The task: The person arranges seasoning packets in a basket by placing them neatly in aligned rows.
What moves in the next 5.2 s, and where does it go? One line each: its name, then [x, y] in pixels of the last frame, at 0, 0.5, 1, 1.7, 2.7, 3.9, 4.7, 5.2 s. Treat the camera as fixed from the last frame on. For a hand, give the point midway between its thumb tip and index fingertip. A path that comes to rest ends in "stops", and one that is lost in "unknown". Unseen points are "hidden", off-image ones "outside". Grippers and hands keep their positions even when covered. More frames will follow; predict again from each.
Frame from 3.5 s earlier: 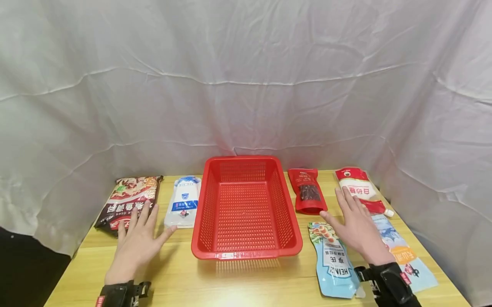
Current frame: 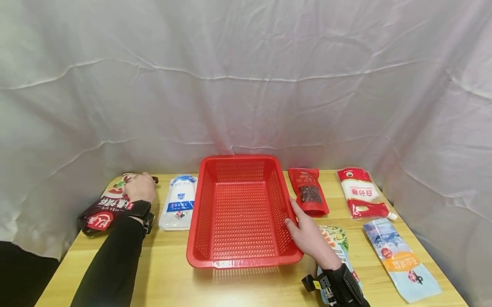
dark brown fish seasoning packet: [115, 204] [118, 198] [140, 182] [179, 182] [216, 217] [231, 215] [242, 203] [253, 188]
left hand: [147, 182] [150, 174] [166, 164] [207, 173] [253, 222] [265, 237] [261, 234] [232, 214]
right hand: [289, 207] [290, 207] [289, 207] [290, 207] [292, 200] [270, 198] [283, 192] [296, 186]

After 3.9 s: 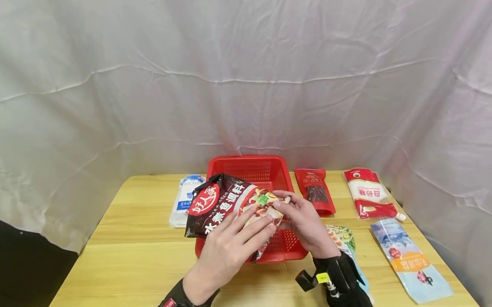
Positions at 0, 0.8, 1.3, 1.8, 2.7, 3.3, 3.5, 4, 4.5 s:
dark brown fish seasoning packet: [237, 211] [247, 199] [258, 185] [254, 181] [239, 181] [254, 188] [257, 194] [263, 214] [265, 206]
left hand: [270, 232] [266, 230] [238, 209] [232, 201] [226, 197] [227, 198] [228, 202] [231, 212] [232, 213]
right hand: [276, 196] [288, 190] [301, 184] [296, 189] [281, 192] [293, 185] [297, 185] [295, 198] [298, 192]

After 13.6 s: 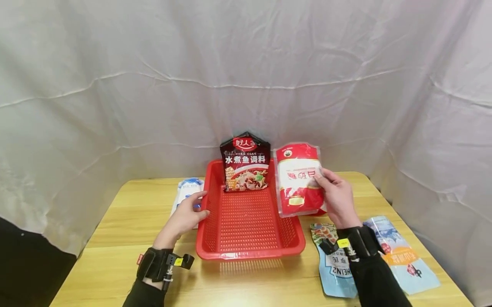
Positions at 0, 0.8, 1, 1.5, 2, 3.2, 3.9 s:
red and white sugar pouch with spout: [299, 179] [261, 193] [258, 195] [250, 201] [250, 201] [241, 195] [231, 182]
left hand: [209, 201] [210, 202] [208, 201] [208, 189] [229, 182] [221, 178] [212, 174]
right hand: [319, 170] [279, 181] [274, 182] [266, 186] [268, 185] [266, 186] [261, 188]

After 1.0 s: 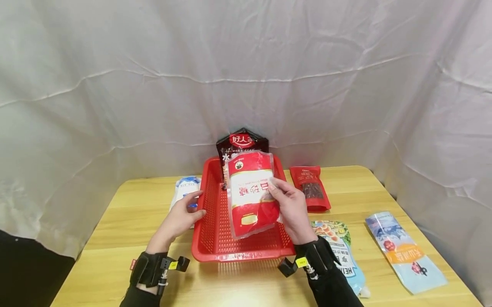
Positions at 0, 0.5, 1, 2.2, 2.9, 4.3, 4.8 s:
red and white sugar pouch with spout: [254, 194] [245, 201] [245, 201] [236, 195] [225, 182] [245, 180] [249, 190]
left hand: [205, 201] [203, 189] [223, 181] [216, 177] [205, 174] [208, 174] [212, 181]
right hand: [271, 180] [262, 184] [264, 184] [262, 184] [257, 187] [271, 181] [275, 184]

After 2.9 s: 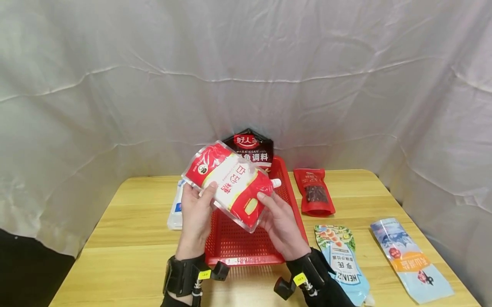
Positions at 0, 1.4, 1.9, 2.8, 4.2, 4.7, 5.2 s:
red and white sugar pouch with spout: [230, 184] [250, 183] [254, 194] [254, 183] [263, 179] [262, 185] [256, 196]
left hand: [209, 176] [212, 176] [216, 183] [217, 180] [234, 189] [236, 194] [244, 201]
right hand: [262, 190] [276, 185] [281, 188] [296, 172] [286, 179] [284, 182] [276, 188]

